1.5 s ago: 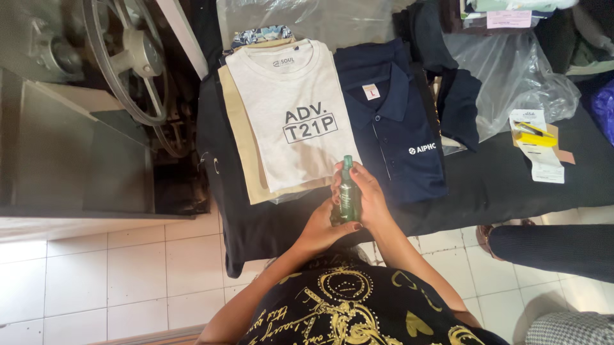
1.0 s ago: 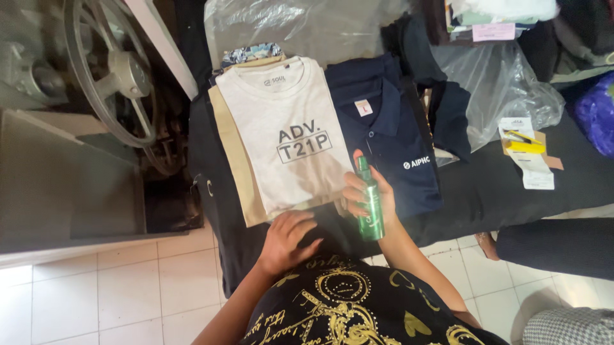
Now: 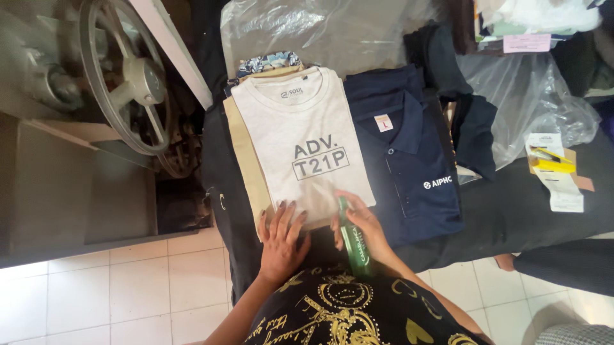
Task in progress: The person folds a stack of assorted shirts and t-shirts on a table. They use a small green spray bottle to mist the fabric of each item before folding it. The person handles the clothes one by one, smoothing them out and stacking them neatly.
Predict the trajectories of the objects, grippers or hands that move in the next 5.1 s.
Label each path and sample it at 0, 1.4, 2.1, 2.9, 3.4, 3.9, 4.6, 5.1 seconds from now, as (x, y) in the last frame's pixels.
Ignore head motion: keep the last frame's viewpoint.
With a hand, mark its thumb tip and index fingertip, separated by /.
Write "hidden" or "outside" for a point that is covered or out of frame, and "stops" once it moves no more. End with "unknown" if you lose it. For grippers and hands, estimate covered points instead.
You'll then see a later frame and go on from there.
small green spray bottle: (355, 241) (358, 155) (362, 162) (351, 180) (352, 171) (364, 180) (406, 217) (350, 222)
left hand: (308, 236)/(303, 213) (304, 234)/(301, 211) (305, 234)/(301, 211) (302, 233)/(300, 211) (303, 234)/(300, 212) (302, 234)/(300, 211) (297, 236)/(294, 213) (362, 241)/(357, 201)
right hand: (346, 210)/(334, 191) (335, 143)/(332, 128) (334, 136)/(332, 123) (323, 161)/(315, 142) (323, 143)/(322, 134) (344, 148)/(338, 139) (415, 182)/(411, 171) (356, 218)/(353, 207)

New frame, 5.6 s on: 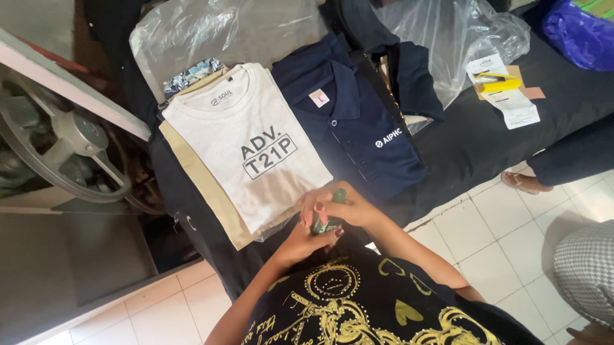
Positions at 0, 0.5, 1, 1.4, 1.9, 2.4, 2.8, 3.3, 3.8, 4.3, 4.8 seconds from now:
small green spray bottle: (328, 215) (324, 209) (330, 188) (331, 235) (310, 212) (318, 215) (320, 236) (352, 145) (373, 170) (388, 198) (418, 204)
left hand: (334, 232)/(328, 203) (333, 224)/(329, 208) (314, 202)/(313, 187) (310, 217)/(327, 212) (302, 205)/(309, 203) (304, 211)/(309, 200) (296, 212)/(303, 210) (338, 190)/(336, 164) (345, 181)/(334, 151) (345, 222)/(346, 189) (340, 213)/(344, 195)
right hand: (319, 207)/(330, 222) (320, 207)/(316, 205) (334, 194)/(324, 180) (318, 224)/(306, 225) (304, 217)/(303, 205) (309, 223)/(310, 207) (311, 225)/(303, 217) (338, 159)/(353, 127) (359, 193)/(371, 150) (378, 210)/(386, 173) (400, 208)/(410, 187)

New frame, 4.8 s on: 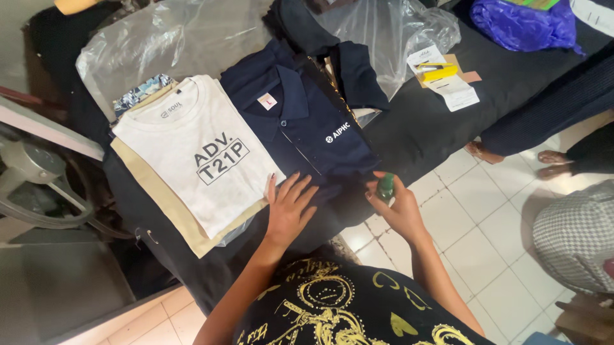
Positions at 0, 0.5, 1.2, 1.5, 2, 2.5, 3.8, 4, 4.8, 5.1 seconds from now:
small green spray bottle: (385, 189) (378, 177) (388, 114) (387, 105) (385, 110) (377, 110) (396, 95) (399, 102) (338, 114) (341, 105)
left hand: (313, 209)/(314, 190) (315, 212)/(302, 208) (307, 211)/(295, 214) (319, 215)/(305, 215) (311, 209)/(308, 212) (302, 193)/(284, 201) (363, 113)/(351, 96) (366, 117)/(358, 109) (309, 131)/(297, 127) (312, 127)/(298, 121)
right hand: (369, 195)/(376, 174) (364, 180)/(368, 161) (375, 145)/(364, 132) (372, 134)/(352, 128) (365, 130)/(347, 133) (360, 138)/(345, 139) (367, 108)/(348, 118) (367, 115)/(347, 127) (380, 147)/(359, 155) (379, 149)/(360, 157)

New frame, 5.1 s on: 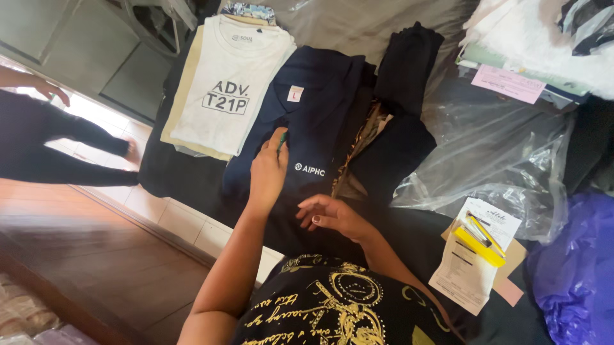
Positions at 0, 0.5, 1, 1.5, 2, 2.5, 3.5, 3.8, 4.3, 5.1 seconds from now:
small green spray bottle: (280, 148) (274, 148) (197, 100) (196, 153) (196, 206) (313, 231) (359, 220) stops
navy AIPHC polo shirt: (296, 142) (296, 142) (296, 142) (296, 142) (296, 142) (296, 142) (284, 153) (272, 175) (264, 232) (226, 96)
left hand: (284, 144)/(282, 128) (279, 142)/(277, 127) (204, 92)/(197, 82) (199, 115)/(194, 104) (202, 192)/(187, 176) (305, 243)/(292, 210) (212, 196)/(237, 182) (255, 190)/(272, 191) (183, 208)/(226, 204) (181, 132)/(181, 111)
right hand: (314, 219)/(300, 207) (313, 218)/(300, 205) (311, 218)/(296, 205) (313, 218)/(301, 208) (322, 216)/(312, 208) (315, 242)/(327, 210) (296, 187)/(299, 167) (220, 238)/(228, 210) (363, 264)/(349, 242) (275, 156)/(291, 137)

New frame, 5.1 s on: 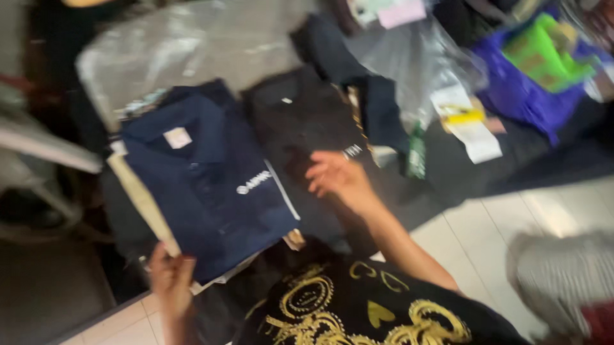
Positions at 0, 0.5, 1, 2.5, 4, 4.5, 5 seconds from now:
small green spray bottle: (416, 153) (413, 162) (404, 187) (394, 202) (388, 191) (388, 186) (367, 189)
left hand: (191, 257)/(167, 241) (264, 193)/(244, 170) (262, 195)/(243, 173) (342, 240)/(350, 208) (323, 202)/(321, 188) (292, 198)/(295, 189) (341, 221)/(318, 177)
right hand: (322, 180)/(318, 157) (408, 163)/(427, 143) (403, 175)/(411, 133) (387, 207)/(394, 182) (372, 191)/(389, 156) (380, 190)/(389, 168) (346, 184)/(363, 147)

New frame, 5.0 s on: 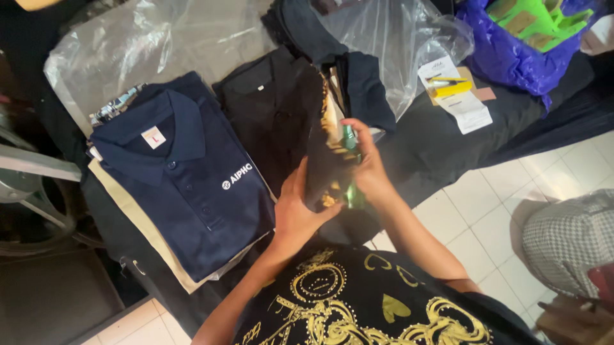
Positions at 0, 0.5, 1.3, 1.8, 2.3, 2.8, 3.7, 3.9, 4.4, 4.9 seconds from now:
small green spray bottle: (354, 168) (375, 174) (358, 148) (355, 139) (384, 130) (384, 142) stops
black TOA shirt bunched with patterned garments: (286, 129) (274, 133) (306, 139) stops
left hand: (331, 203)/(302, 161) (303, 192)/(298, 179) (344, 228)/(343, 192) (264, 213)/(262, 197) (222, 220)/(192, 210) (216, 222)/(186, 211) (285, 216)/(261, 196) (325, 211)/(311, 187) (363, 144)/(338, 124) (360, 131)/(336, 117)
right hand: (332, 165)/(345, 124) (367, 175)/(370, 156) (351, 149)/(351, 127) (347, 152)/(352, 116) (376, 136)/(388, 100) (307, 150)/(310, 117) (317, 186)/(314, 174) (337, 178)/(333, 165) (386, 152)/(381, 142) (381, 133)/(375, 117)

